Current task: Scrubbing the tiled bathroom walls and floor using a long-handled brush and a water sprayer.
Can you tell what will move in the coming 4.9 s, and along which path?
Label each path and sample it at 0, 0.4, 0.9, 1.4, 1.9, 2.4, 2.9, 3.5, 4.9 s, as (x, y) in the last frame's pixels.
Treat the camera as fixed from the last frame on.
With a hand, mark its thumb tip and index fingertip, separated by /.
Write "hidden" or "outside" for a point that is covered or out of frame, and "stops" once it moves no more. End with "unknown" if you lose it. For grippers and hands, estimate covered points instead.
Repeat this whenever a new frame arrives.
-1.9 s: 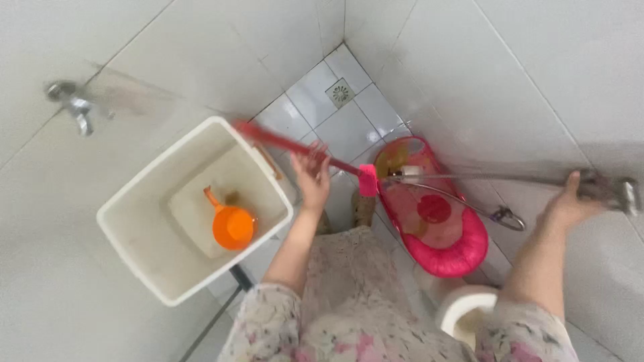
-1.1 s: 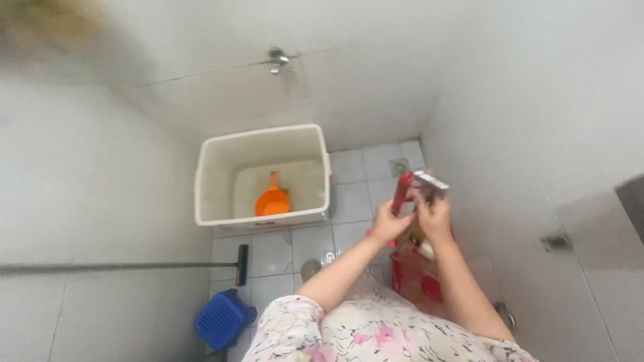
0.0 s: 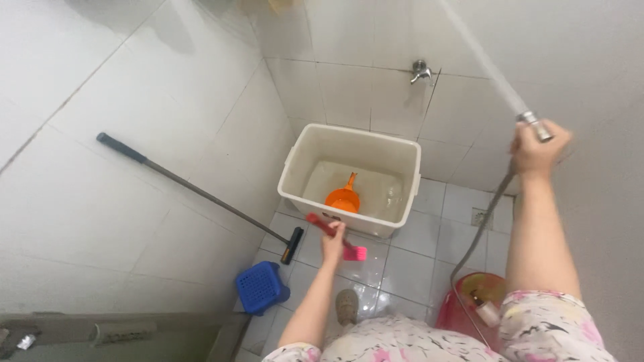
pink brush with long red handle: (339, 237) (334, 228) (348, 229) (378, 223) (414, 205) (447, 194) (455, 192) (514, 135) (456, 56)
metal hand sprayer with hose: (533, 129) (481, 126) (540, 165) (594, 226) outside outside outside hidden hidden
left hand: (343, 221)/(343, 223) (332, 214)/(333, 212) (348, 213)/(349, 210) (379, 206)/(382, 206) (414, 186)/(419, 188) (441, 175)/(444, 188) (449, 172)/(450, 185) (507, 166)/(511, 155) (440, 136)/(445, 147)
right hand: (521, 125)/(516, 137) (467, 123)/(469, 135) (529, 164)/(531, 175) (579, 220)/(583, 233) outside outside outside (517, 116)/(510, 125) (449, 51)/(446, 64)

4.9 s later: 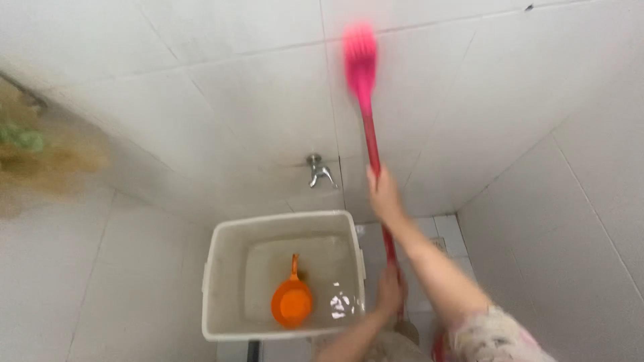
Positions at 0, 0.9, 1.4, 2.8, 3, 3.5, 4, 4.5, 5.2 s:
pink brush with long red handle: (375, 161) (381, 193) (397, 172) (430, 187) (434, 171) (452, 165) (474, 150) (479, 152) (442, 202)
left hand: (392, 261)/(403, 272) (390, 288)/(398, 301) (400, 284)/(407, 296) (399, 280)/(400, 299) (401, 273)/(400, 291) (396, 268)/(397, 285) (413, 256)/(412, 271) (413, 260)/(413, 276) (406, 282)/(407, 296)
right hand: (368, 170)/(368, 178) (376, 210)/(379, 213) (390, 195)/(391, 202) (424, 191)/(420, 201) (425, 181)/(417, 194) (442, 173)/(432, 189) (468, 157)/(455, 174) (472, 164)/(454, 184) (443, 193)/(432, 212)

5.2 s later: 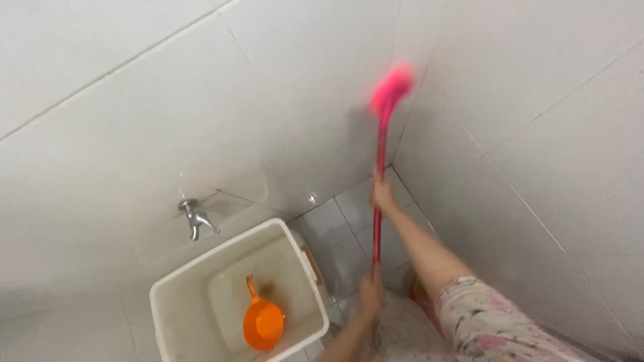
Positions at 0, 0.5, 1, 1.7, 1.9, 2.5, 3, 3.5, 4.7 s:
pink brush with long red handle: (380, 173) (403, 146) (436, 113) (426, 134) (412, 172) (403, 167) (404, 123) (386, 183) (340, 164)
left hand: (376, 263)/(383, 276) (399, 249)/(405, 265) (440, 239)/(455, 253) (413, 238)/(418, 258) (403, 250)/(410, 275) (396, 254)/(388, 265) (404, 230)/(405, 242) (401, 251)/(403, 270) (380, 243)/(393, 258)
right hand: (376, 166)/(374, 188) (400, 144)/(394, 164) (433, 121)/(431, 130) (423, 131)/(417, 150) (400, 163)/(413, 168) (433, 215)/(453, 162) (400, 130)/(409, 115) (383, 170)/(390, 155) (331, 171)/(333, 143)

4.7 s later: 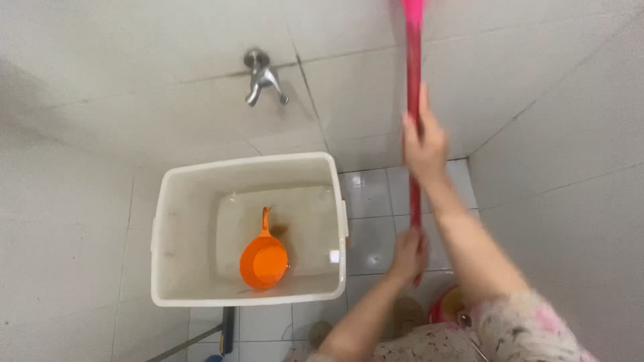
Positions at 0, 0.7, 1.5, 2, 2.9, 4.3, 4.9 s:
pink brush with long red handle: (414, 116) (353, 125) (360, 93) (398, 63) (410, 130) (450, 165) (500, 107)
left hand: (414, 227)/(422, 248) (390, 207)/(408, 216) (379, 191)/(391, 211) (390, 180)/(399, 203) (393, 216)/(399, 230) (438, 239)/(443, 259) (456, 205)/(455, 226)
right hand: (405, 116)/(425, 80) (354, 144)/(357, 117) (350, 94)/(363, 58) (384, 75)/(388, 51) (403, 133)/(424, 108) (452, 145)/(472, 121) (494, 100)/(528, 73)

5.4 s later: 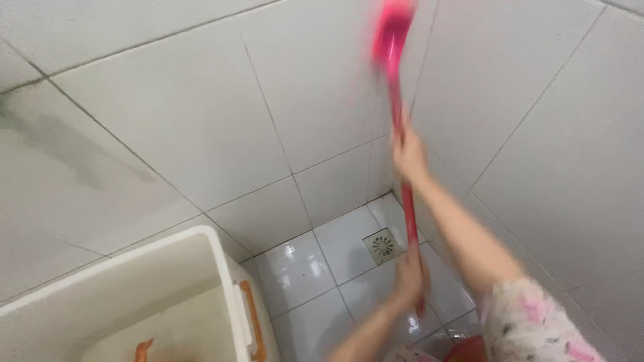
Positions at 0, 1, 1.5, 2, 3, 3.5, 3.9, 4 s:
pink brush with long red handle: (401, 141) (435, 129) (414, 167) (412, 208) (393, 227) (351, 274) (306, 246) (318, 275)
left hand: (411, 243)/(423, 270) (434, 231)/(444, 259) (430, 263)/(441, 281) (422, 293)/(432, 321) (397, 293)/(406, 317) (363, 351)/outside (342, 326)/(357, 342) (344, 341)/(365, 357)
right hand: (394, 133)/(406, 104) (428, 111)/(444, 83) (406, 153)/(417, 131) (403, 184)/(414, 165) (384, 202)/(388, 196) (342, 253)/(345, 248) (295, 235)/(301, 219) (303, 264)/(311, 254)

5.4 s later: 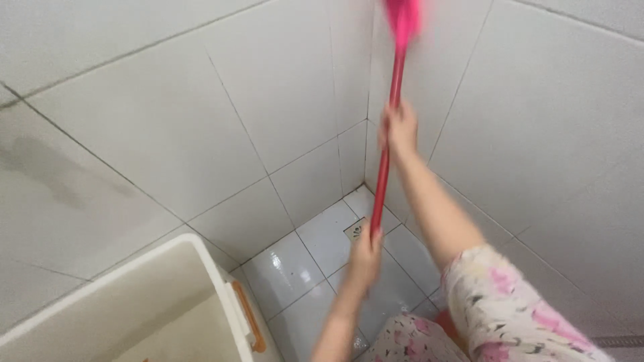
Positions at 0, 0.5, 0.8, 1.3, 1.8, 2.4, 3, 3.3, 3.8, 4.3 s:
pink brush with long red handle: (391, 121) (416, 172) (434, 146) (404, 203) (360, 321) (403, 323) (420, 346) stops
left hand: (379, 230)/(379, 223) (385, 271)/(380, 279) (394, 245)/(386, 254) (392, 274)/(391, 293) (372, 333)/(365, 338) (403, 355)/(413, 352) outside stops
right hand: (388, 105)/(387, 111) (417, 160)/(412, 165) (444, 119)/(434, 130) (428, 181)/(426, 175) unknown

